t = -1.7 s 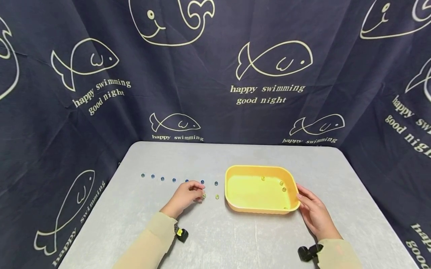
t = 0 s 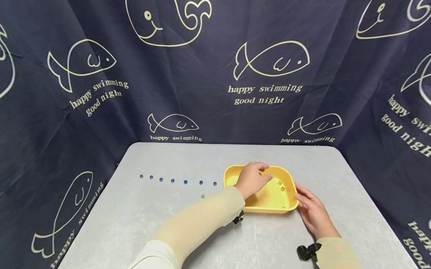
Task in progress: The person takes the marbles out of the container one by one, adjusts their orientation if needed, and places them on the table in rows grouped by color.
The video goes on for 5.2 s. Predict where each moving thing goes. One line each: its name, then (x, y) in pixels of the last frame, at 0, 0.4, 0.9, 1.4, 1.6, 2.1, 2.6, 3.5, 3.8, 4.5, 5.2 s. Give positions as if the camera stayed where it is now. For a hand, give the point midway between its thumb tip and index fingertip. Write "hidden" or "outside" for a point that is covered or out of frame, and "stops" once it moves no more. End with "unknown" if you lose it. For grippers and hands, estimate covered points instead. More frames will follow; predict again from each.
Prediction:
yellow glass marble: hidden hidden hidden hidden hidden hidden (263, 179) (241, 178) (220, 181) (181, 184) (182, 190)
left hand: (275, 172) (273, 176) (270, 180) (266, 183) (265, 184) (268, 183) (269, 180) (247, 179) (225, 180) (185, 185) (187, 191)

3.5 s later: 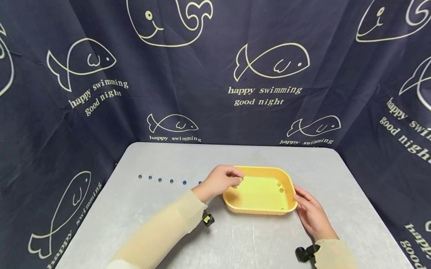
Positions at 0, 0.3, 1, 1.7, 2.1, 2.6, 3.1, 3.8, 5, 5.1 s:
yellow glass marble: (241, 179) (219, 181) (180, 185) (182, 191) (182, 193) (183, 194) (183, 195) (183, 195) hidden hidden
left hand: (247, 180) (225, 181) (185, 186) (186, 191) (186, 194) (186, 194) (187, 195) (187, 195) (204, 196) (211, 199)

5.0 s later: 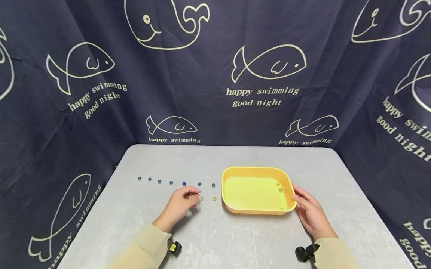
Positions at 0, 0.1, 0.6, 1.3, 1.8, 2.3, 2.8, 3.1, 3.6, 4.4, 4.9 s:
left hand: (203, 197) (210, 200) (251, 203) (286, 196) (290, 190) (288, 189) (287, 192) (288, 194) (285, 192) stops

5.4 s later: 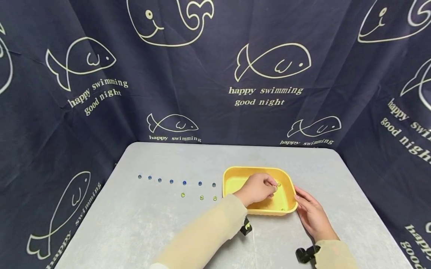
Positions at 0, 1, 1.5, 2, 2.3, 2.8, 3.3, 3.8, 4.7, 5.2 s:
yellow glass marble: (275, 188) (242, 188) (212, 189) (178, 187) (168, 187) (169, 189) stops
left hand: (281, 190) (248, 189) (217, 190) (181, 187) (172, 187) (173, 190) stops

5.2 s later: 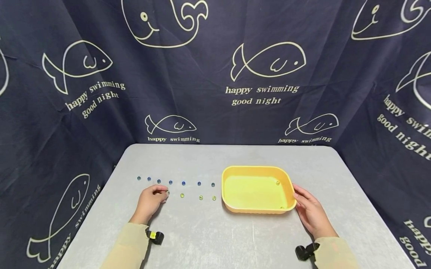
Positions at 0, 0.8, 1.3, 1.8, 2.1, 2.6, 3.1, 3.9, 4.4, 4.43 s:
left hand: (170, 193) (212, 198) (255, 209) (281, 203) (287, 190) (287, 181) (282, 181) (282, 184) stops

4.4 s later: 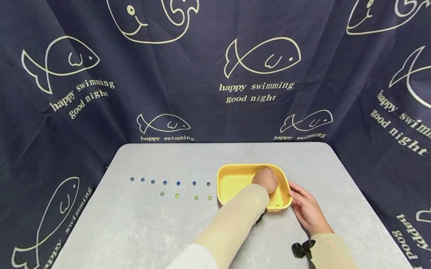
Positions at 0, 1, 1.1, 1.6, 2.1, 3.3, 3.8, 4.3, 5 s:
yellow glass marble: hidden (268, 186) (268, 186) (249, 188) (212, 188) (149, 187) (149, 189) stops
left hand: (280, 182) (274, 188) (273, 188) (254, 189) (217, 188) (152, 185) (153, 190) stops

